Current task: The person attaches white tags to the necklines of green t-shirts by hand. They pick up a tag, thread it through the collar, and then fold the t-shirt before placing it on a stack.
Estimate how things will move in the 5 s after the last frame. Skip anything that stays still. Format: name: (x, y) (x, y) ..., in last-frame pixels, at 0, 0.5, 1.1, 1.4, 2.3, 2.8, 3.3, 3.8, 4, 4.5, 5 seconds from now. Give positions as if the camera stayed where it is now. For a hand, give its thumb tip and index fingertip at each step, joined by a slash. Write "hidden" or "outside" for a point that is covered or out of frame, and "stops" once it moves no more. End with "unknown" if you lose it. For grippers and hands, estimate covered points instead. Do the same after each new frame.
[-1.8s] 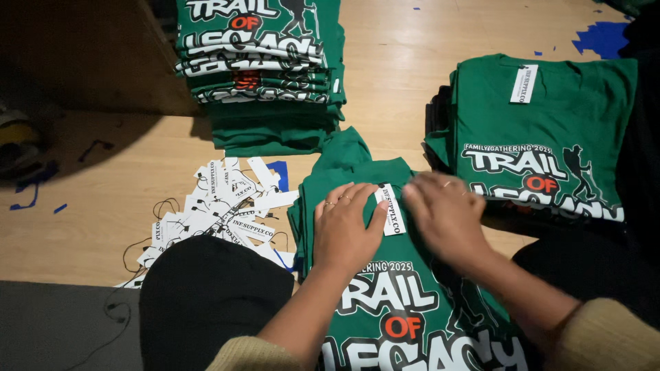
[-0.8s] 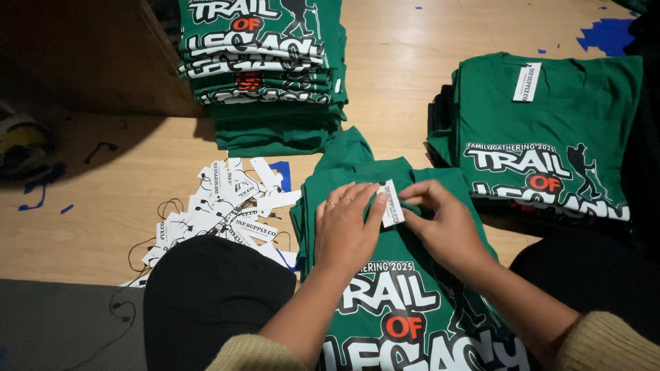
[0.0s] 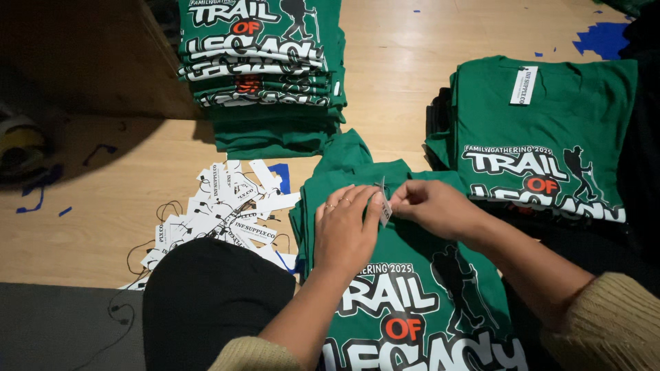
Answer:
green printed t-shirt: (397, 280) (397, 280) (397, 280) (397, 280) (401, 280) (401, 280) (403, 278) (404, 279) (406, 277) (412, 264) (507, 164)
white hang tag: (384, 204) (386, 204) (392, 209) (393, 208) (393, 208) (392, 205) (396, 211) (401, 222) (399, 211) (400, 196) (500, 106)
left hand: (381, 197)/(378, 192) (381, 195)/(378, 193) (394, 208)/(375, 193) (401, 214)/(369, 187) (330, 190)/(312, 197) (327, 181)/(317, 173) (319, 174)/(313, 167) (323, 187)/(326, 174) (331, 174)/(328, 176) (344, 203)/(350, 164) (441, 116)/(457, 76)
right hand: (390, 212)/(393, 211) (390, 219)/(394, 203) (427, 200)/(415, 180) (424, 211)/(424, 190) (456, 201)/(474, 190) (443, 190)/(446, 173) (459, 193)/(448, 175) (489, 189)/(495, 182) (476, 174)/(460, 165) (479, 222)/(462, 182) (579, 140)/(568, 91)

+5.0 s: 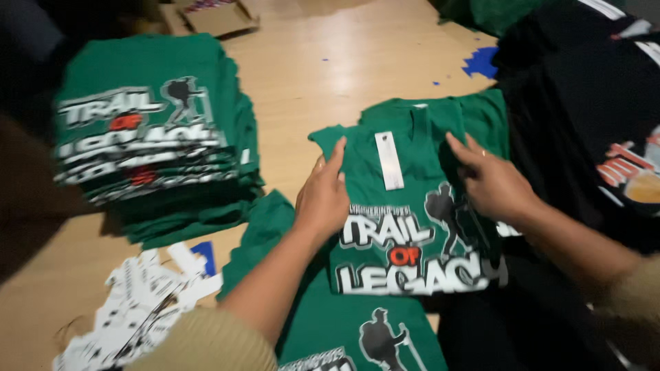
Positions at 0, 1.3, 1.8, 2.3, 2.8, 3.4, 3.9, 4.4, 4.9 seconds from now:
green printed t-shirt: (404, 218) (436, 175) stops
white hang tag: (389, 161) (425, 128) stops
white hang tag: hidden hidden hidden hidden hidden hidden (159, 337) (221, 286) (220, 284)
left hand: (338, 179)/(344, 139) (320, 283)/(304, 256) (237, 309)/(237, 281) (208, 311)/(209, 302) (193, 304)/(206, 300) (210, 307)/(212, 312) (223, 272)/(235, 275) (285, 247)/(281, 238) (290, 249)/(282, 244)
right hand: (466, 176)/(445, 134) (336, 298)/(333, 261) (311, 333)/(299, 295) (312, 332)/(298, 295) (313, 331)/(298, 294) (314, 329)/(299, 294) (312, 330)/(298, 294) (314, 259)/(308, 246) (304, 244)/(307, 246)

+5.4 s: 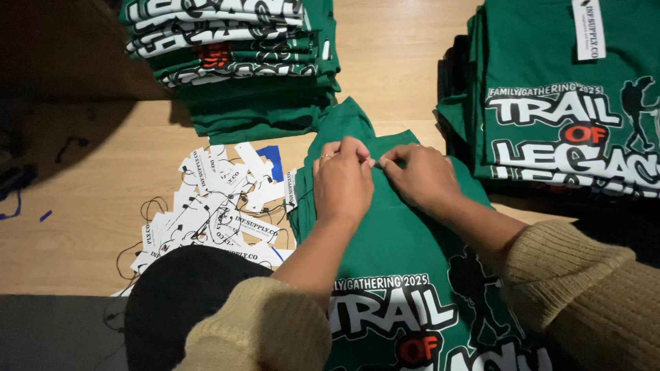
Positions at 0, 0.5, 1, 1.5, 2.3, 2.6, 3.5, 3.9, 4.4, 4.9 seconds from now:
white hang tag: (291, 190) (291, 188) (291, 189) (292, 190) (291, 190) (292, 190) (329, 171) (334, 171) (351, 174) (388, 198)
left hand: (369, 164)/(363, 158) (370, 164)/(369, 158) (377, 167)/(369, 164) (372, 167)/(367, 160) (375, 167)/(365, 162) (373, 168)/(367, 164) (321, 202)/(321, 194) (261, 200)/(235, 187) (351, 181)/(346, 171) (416, 220)/(384, 186)
right hand: (384, 161)/(382, 164) (386, 166)/(385, 164) (387, 164)/(387, 164) (394, 168)/(392, 164) (389, 164)/(390, 164) (398, 154)/(400, 155) (408, 187)/(406, 181) (409, 197)/(407, 193) (426, 196)/(426, 191) (419, 196)/(420, 187)

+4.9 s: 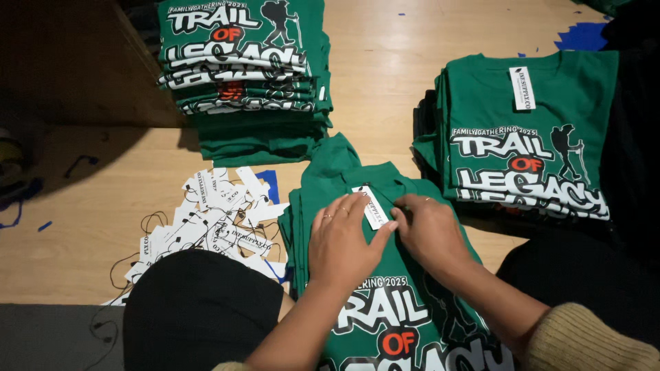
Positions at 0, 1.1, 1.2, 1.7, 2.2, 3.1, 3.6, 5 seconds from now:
white hang tag: (370, 207) (360, 193) (359, 193) (360, 193) (359, 193) (363, 196) (372, 202) (371, 206)
left hand: (393, 226)/(367, 199) (359, 206)/(362, 197) (360, 206)/(362, 197) (358, 206)/(361, 197) (360, 206)/(361, 197) (365, 208)/(364, 199) (375, 213)/(370, 200) (343, 235)/(314, 212)
right hand: (397, 212)/(398, 206) (389, 206)/(389, 203) (386, 210)/(387, 207) (364, 213)/(383, 215) (372, 223)/(391, 215) (382, 224)/(390, 219) (384, 217)/(385, 210) (431, 236)/(445, 214)

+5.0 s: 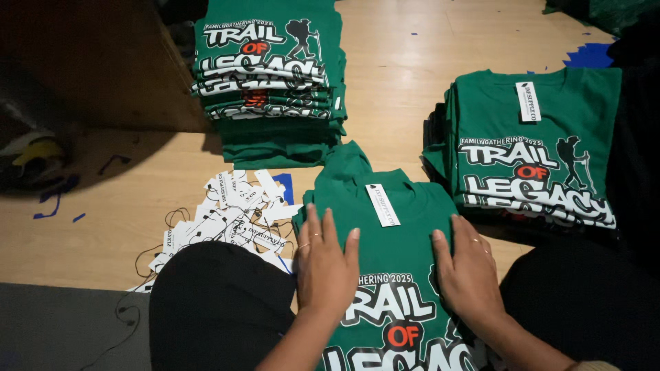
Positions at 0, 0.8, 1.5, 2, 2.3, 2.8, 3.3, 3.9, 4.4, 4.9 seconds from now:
green printed t-shirt: (398, 291) (400, 292) (398, 294) (399, 291) (400, 291) (398, 294) (400, 292) (400, 293) (402, 292) (430, 250)
white hang tag: (382, 205) (380, 201) (377, 205) (381, 205) (383, 226) (384, 235) (384, 236) (374, 208) (376, 208) (418, 162)
left hand: (354, 230)/(327, 210) (324, 219)/(312, 220) (336, 183)/(316, 183) (324, 197)/(328, 181) (319, 201)/(325, 189) (316, 196)/(332, 180) (316, 189)/(320, 164) (325, 213)/(330, 183) (326, 223)/(336, 185) (362, 171)/(379, 126)
right hand: (438, 234)/(452, 215) (439, 228)/(450, 210) (430, 187)/(442, 183) (453, 197)/(450, 187) (457, 204)/(451, 183) (435, 205)/(432, 200) (411, 207)/(417, 177) (447, 220)/(447, 179) (460, 229)/(441, 191) (519, 200)/(502, 138)

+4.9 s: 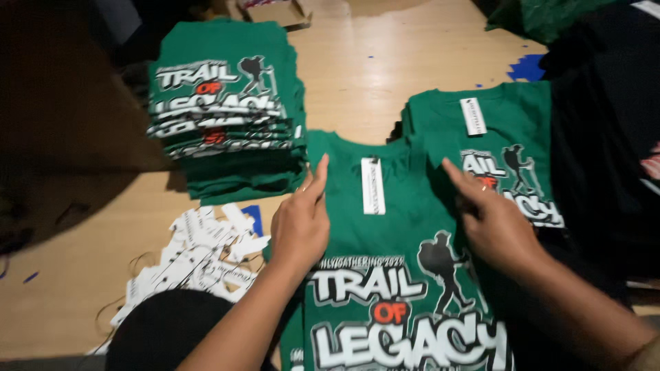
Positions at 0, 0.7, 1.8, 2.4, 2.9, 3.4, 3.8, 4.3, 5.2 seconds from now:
green printed t-shirt: (390, 273) (490, 160) (482, 161) stops
white hang tag: (372, 185) (477, 96) (463, 106) stops
white hang tag: hidden hidden hidden hidden hidden hidden hidden (234, 284) (251, 273)
left hand: (316, 202)/(328, 157) (428, 108)/(440, 68) (374, 248)/(358, 221) (360, 283)/(358, 252) (275, 237)/(288, 229) (257, 261)/(255, 266) (263, 259)/(253, 264) (237, 229)/(247, 229) (336, 255)/(340, 240)
right hand: (468, 214)/(444, 157) (582, 108)/(564, 63) (392, 260)/(389, 224) (366, 287)/(357, 255) (367, 285)/(358, 251) (365, 284)/(356, 252) (365, 281)/(354, 250) (365, 283)/(355, 252) (345, 264)/(345, 256)

